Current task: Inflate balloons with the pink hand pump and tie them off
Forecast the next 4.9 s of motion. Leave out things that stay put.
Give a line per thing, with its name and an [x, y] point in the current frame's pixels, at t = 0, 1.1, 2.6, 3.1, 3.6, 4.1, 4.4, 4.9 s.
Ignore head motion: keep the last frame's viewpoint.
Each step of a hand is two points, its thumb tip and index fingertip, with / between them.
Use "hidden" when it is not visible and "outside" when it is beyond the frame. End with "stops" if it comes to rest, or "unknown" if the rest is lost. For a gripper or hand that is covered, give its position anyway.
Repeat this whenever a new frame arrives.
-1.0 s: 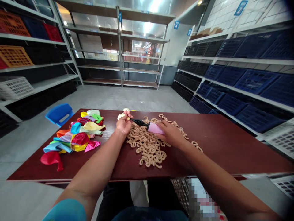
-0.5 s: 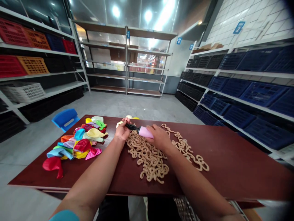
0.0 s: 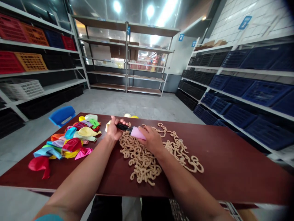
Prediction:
pink hand pump: [136, 132] [143, 127] [140, 128] [143, 128] [140, 127] [142, 129] [139, 129] [146, 128]
pale yellow balloon: [108, 126] [87, 108] [84, 110] [82, 113] [80, 110] [84, 112] [88, 112] [72, 113]
left hand: [114, 115]/[116, 124] [107, 104]/[108, 112] [107, 105]/[108, 115] [104, 106]/[107, 115] [104, 105]/[106, 115] [107, 107]/[109, 116] [112, 107]/[115, 117] [100, 106]/[102, 115]
right hand: [139, 139]/[139, 127] [152, 133]/[153, 128] [148, 134]/[149, 128] [151, 133]/[152, 129] [149, 133]/[149, 127] [150, 135]/[151, 128] [146, 135]/[147, 127] [155, 133]/[154, 127]

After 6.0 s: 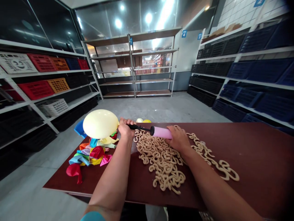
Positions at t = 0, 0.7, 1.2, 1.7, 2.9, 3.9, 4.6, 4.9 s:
pale yellow balloon: [101, 124] [92, 124] [106, 123] [93, 125] hidden [97, 125] [92, 124] [101, 125]
left hand: [122, 116]/[125, 124] [117, 115]/[120, 123] [129, 116]/[132, 124] [118, 116]/[121, 123] unknown
right hand: [168, 137]/[168, 128] [173, 134]/[172, 131] [164, 140]/[164, 132] [174, 136]/[172, 131] [171, 138]/[169, 132] [170, 138]/[167, 130] [171, 137]/[168, 129] [168, 139]/[165, 130]

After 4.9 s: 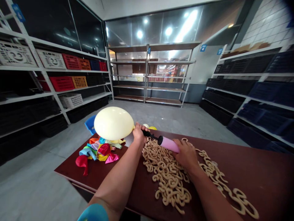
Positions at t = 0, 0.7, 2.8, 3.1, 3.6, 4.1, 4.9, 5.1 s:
pink hand pump: [168, 144] [169, 143] [206, 168] stops
pale yellow balloon: [114, 123] [107, 117] [197, 131] [213, 127] [226, 135] [150, 103] [153, 116] [155, 116]
tan curly string piece: hidden hidden hidden hidden hidden hidden [162, 147] [172, 148]
left hand: [138, 121]/[140, 128] [134, 120]/[135, 127] [173, 145]/[169, 146] [184, 153]/[182, 155] [184, 148]/[182, 154] [151, 123]/[150, 126] [146, 131]/[147, 134] [149, 132]/[150, 136]
right hand: [176, 150]/[174, 140] [177, 150]/[176, 142] [181, 150]/[172, 151] [184, 145]/[178, 145] [186, 146]/[180, 149] [163, 149]/[161, 148] [166, 140]/[166, 143] [171, 137]/[172, 143]

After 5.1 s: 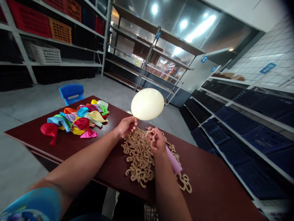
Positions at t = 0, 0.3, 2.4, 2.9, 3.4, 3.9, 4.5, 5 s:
pale yellow balloon: [147, 104] [151, 115] [169, 125] [141, 113] [148, 117] [144, 116] [146, 110] [146, 113]
tan curly string piece: [153, 137] [147, 131] hidden [142, 129] [140, 131] stops
left hand: [136, 118]/[136, 121] [143, 124]/[143, 129] [144, 128]/[141, 130] [139, 126]/[138, 127] [138, 126]/[137, 130] [141, 130]/[140, 133] stops

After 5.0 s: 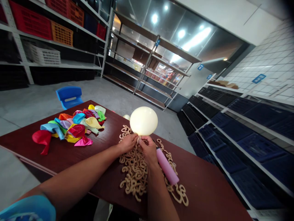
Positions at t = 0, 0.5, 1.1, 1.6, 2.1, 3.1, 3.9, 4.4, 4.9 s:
pale yellow balloon: [144, 121] [145, 120] [137, 126] [146, 115] hidden hidden hidden hidden hidden
pale yellow balloon: [92, 123] [92, 123] [92, 123] [92, 123] [92, 123] [96, 130] [133, 146] [138, 142] [136, 142]
tan curly string piece: [139, 141] [140, 142] [145, 144] [143, 137] hidden hidden hidden hidden hidden
left hand: [139, 137]/[139, 141] [139, 138]/[138, 142] [146, 145]/[141, 153] [141, 134]/[141, 135] unknown
right hand: [140, 139]/[141, 139] [145, 137]/[145, 140] [151, 138]/[150, 139] [148, 137]/[149, 135] [146, 138]/[148, 135] [145, 138]/[145, 134] [139, 142]/[138, 137] [139, 143]/[136, 141] [138, 146]/[137, 141]

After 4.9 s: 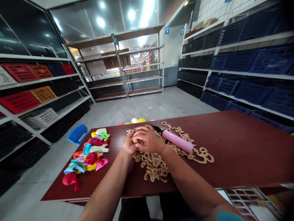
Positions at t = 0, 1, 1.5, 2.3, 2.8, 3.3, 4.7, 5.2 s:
pink hand pump: [175, 140] [147, 144] [144, 142] [136, 137] [137, 134] [140, 129] [141, 130] [138, 131]
pale yellow balloon: [135, 140] [117, 136] [109, 136] [108, 140] [106, 136] [81, 125] [70, 122] [86, 124]
left hand: [135, 130]/[137, 129] [117, 129]/[116, 129] [117, 128]/[116, 127] [115, 129]/[115, 129] [108, 124]/[114, 131] [98, 114]/[104, 122] [97, 109]/[100, 119] [109, 113]/[113, 122]
right hand: [139, 142]/[135, 139] [155, 150]/[152, 140] [151, 147]/[149, 137] [143, 144]/[143, 132] [143, 141]/[142, 128] [148, 134]/[148, 128] [148, 134]/[149, 130] [147, 136]/[147, 130]

